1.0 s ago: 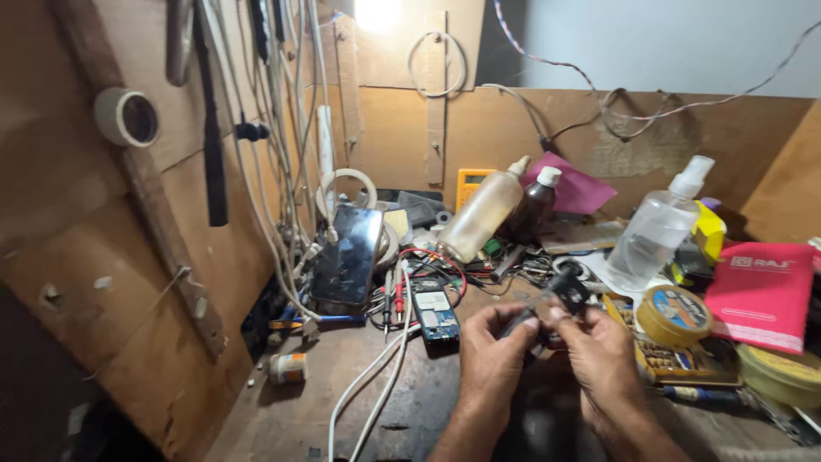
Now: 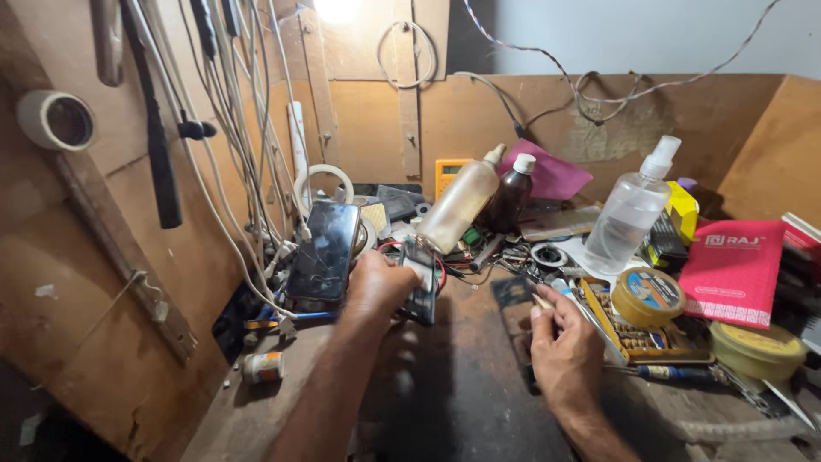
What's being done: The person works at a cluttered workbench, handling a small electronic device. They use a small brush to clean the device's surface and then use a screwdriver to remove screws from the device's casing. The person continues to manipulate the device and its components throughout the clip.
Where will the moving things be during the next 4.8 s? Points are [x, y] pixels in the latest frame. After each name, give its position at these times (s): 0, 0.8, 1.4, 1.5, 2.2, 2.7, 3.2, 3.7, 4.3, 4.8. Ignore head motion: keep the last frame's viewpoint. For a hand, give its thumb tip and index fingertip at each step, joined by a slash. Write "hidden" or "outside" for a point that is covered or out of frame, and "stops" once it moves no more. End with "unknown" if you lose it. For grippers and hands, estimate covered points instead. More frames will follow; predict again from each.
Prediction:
small phone body with exposed blue circuit board: [418, 285] [471, 312] [463, 299] [463, 297] [473, 320] [477, 328] [488, 336] [504, 333] [502, 326] [483, 272]
black plastic phone back housing: [518, 314] [516, 287] [458, 293] [460, 294] [471, 319] [476, 326] [488, 334] [504, 331] [502, 324] [483, 270]
left hand: [418, 277]/[403, 268] [444, 283]/[455, 283] [431, 278]/[449, 283] [433, 277]/[452, 285] [447, 276]/[459, 291] [452, 279]/[456, 281] [468, 287]/[471, 294] [487, 281]/[483, 285] [483, 282]/[478, 291] [491, 292]/[482, 268]
right hand: [538, 310]/[541, 287] [501, 304]/[521, 288] [451, 309]/[467, 284] [451, 312]/[468, 285] [484, 313]/[501, 292] [500, 313]/[504, 307] [491, 279]/[483, 297] [494, 274]/[488, 280] [505, 278]/[498, 281] [506, 299]/[501, 300]

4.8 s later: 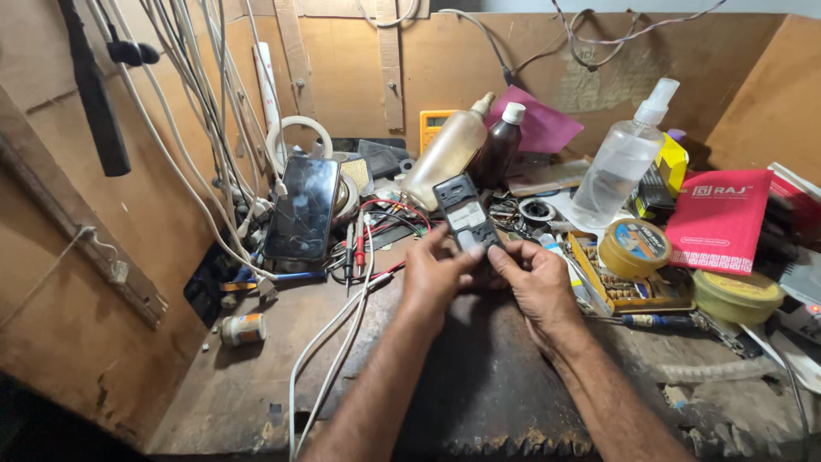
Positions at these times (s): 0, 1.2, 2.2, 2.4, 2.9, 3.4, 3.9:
small phone body with exposed blue circuit board: [468, 223] [495, 249] [482, 265] [473, 277] [460, 241] [447, 246] [448, 276]
black plastic phone back housing: [468, 221] [495, 247] [482, 263] [473, 275] [460, 238] [447, 243] [448, 272]
left hand: [477, 245]/[467, 221] [481, 277]/[477, 260] [466, 225]/[459, 224] [471, 218]/[463, 212] [460, 202]/[446, 193] [450, 219]/[418, 205] [435, 213]/[405, 180]
right hand: [492, 252]/[487, 253] [509, 240]/[500, 242] [491, 246]/[485, 246] [487, 251]/[479, 248] [467, 277]/[465, 258] [466, 271]/[473, 258] [526, 241]/[528, 228]

